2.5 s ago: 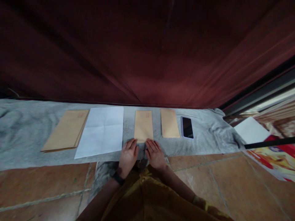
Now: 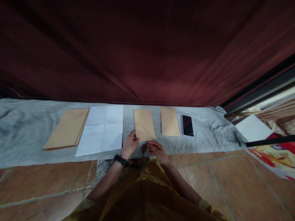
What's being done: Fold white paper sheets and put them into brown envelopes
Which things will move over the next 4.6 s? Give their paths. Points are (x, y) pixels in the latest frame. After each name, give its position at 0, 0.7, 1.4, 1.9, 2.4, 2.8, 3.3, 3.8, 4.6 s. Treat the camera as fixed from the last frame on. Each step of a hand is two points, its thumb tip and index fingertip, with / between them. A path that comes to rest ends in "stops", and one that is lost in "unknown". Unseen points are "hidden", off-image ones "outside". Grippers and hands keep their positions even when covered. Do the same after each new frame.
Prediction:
left hand: (138, 139)/(138, 132) (139, 140)/(139, 133) (138, 139)/(138, 134) (140, 143)/(144, 137) (141, 147)/(146, 141) (140, 149)/(146, 142) (137, 149)/(143, 142) (142, 149)/(144, 143) (147, 144)/(149, 136)
right hand: (151, 144)/(148, 143) (147, 146)/(145, 140) (147, 145)/(144, 139) (149, 146)/(144, 139) (149, 146)/(144, 139) (148, 148)/(145, 140) (153, 148)/(151, 139) (142, 147)/(141, 139) (149, 147)/(147, 139)

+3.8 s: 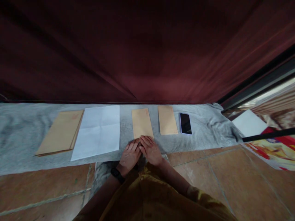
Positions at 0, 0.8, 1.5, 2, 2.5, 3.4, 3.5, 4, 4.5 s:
left hand: (140, 150)/(142, 143) (145, 144)/(147, 136) (150, 125)/(150, 119) (148, 125)/(148, 119) (145, 142)/(147, 133) (144, 154)/(144, 142) (144, 155)/(144, 142) (142, 154)/(142, 142) (138, 152)/(137, 142)
right hand: (140, 147)/(139, 139) (147, 147)/(145, 140) (148, 147)/(144, 139) (148, 147)/(145, 139) (149, 147)/(145, 140) (153, 147)/(149, 139) (153, 147)/(150, 139) (146, 148)/(143, 141) (152, 147)/(149, 139)

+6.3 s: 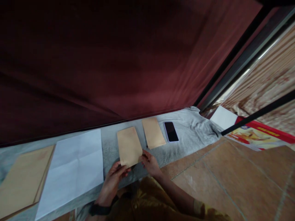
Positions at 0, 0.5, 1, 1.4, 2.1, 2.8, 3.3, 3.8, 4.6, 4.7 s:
brown envelope: (130, 147) (134, 139) (150, 132) (153, 132) stops
left hand: (128, 166)/(126, 162) (133, 159)/(132, 156) (149, 147)/(147, 145) (150, 144)/(147, 143) (149, 144)/(147, 144) (149, 145)/(147, 140) (149, 146)/(148, 140) (150, 148)/(151, 142) (147, 139)/(148, 138) (147, 140)/(149, 138)
right hand: (141, 157)/(138, 152) (147, 153)/(144, 147) (161, 143)/(159, 140) (164, 143)/(163, 138) (163, 143)/(163, 139) (164, 144)/(163, 139) (164, 143)/(163, 140) (163, 143)/(162, 139) (159, 129)/(158, 124) (158, 130)/(157, 126)

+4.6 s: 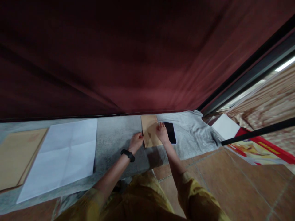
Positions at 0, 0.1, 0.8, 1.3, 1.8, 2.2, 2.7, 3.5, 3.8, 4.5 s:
white paper sheet: (64, 155) (64, 155) (64, 155) (64, 155) (64, 155) (64, 155) (59, 158) (58, 158) (60, 158) (79, 171)
left hand: (143, 137)/(145, 136) (144, 138)/(146, 136) (143, 139)/(147, 137) (145, 147)/(149, 140) (146, 148)/(149, 144) (115, 156)/(115, 145) (80, 182)/(71, 170) (70, 182)/(73, 171) (72, 183)/(72, 170) (53, 183)/(52, 177)
right hand: (158, 128)/(158, 123) (156, 129)/(156, 124) (155, 132)/(157, 125) (149, 136)/(152, 128) (149, 137)/(151, 130) (139, 147)/(140, 138) (95, 167)/(91, 162) (93, 169)/(89, 164) (90, 164)/(90, 170) (113, 171)/(113, 170)

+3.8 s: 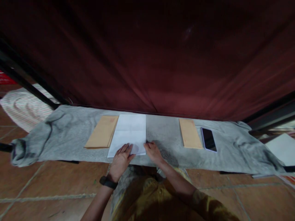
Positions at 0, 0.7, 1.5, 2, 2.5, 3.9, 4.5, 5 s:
white paper sheet: (130, 134) (146, 145) (146, 150) (161, 119) (165, 132) (163, 135) stops
left hand: (133, 154)/(133, 146) (128, 149)/(124, 146) (135, 145)/(130, 144) (147, 123)/(143, 122) (150, 138)/(151, 135) (150, 141)/(145, 132) (149, 142)/(147, 135) (162, 138)/(163, 130)
right hand: (144, 145)/(143, 150) (165, 154)/(162, 154) unknown

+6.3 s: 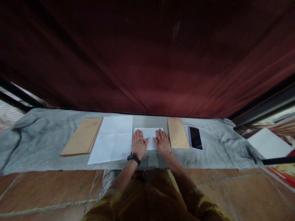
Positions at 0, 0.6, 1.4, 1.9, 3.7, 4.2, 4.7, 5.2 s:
left hand: (147, 139)/(141, 131) (149, 142)/(147, 134) (149, 144)/(150, 136) (148, 145)/(147, 136) unknown
right hand: (155, 139)/(157, 131) (155, 139)/(157, 132) (152, 137)/(153, 130) (151, 142)/(151, 135) (154, 141)/(155, 134) (153, 144)/(154, 136) unknown

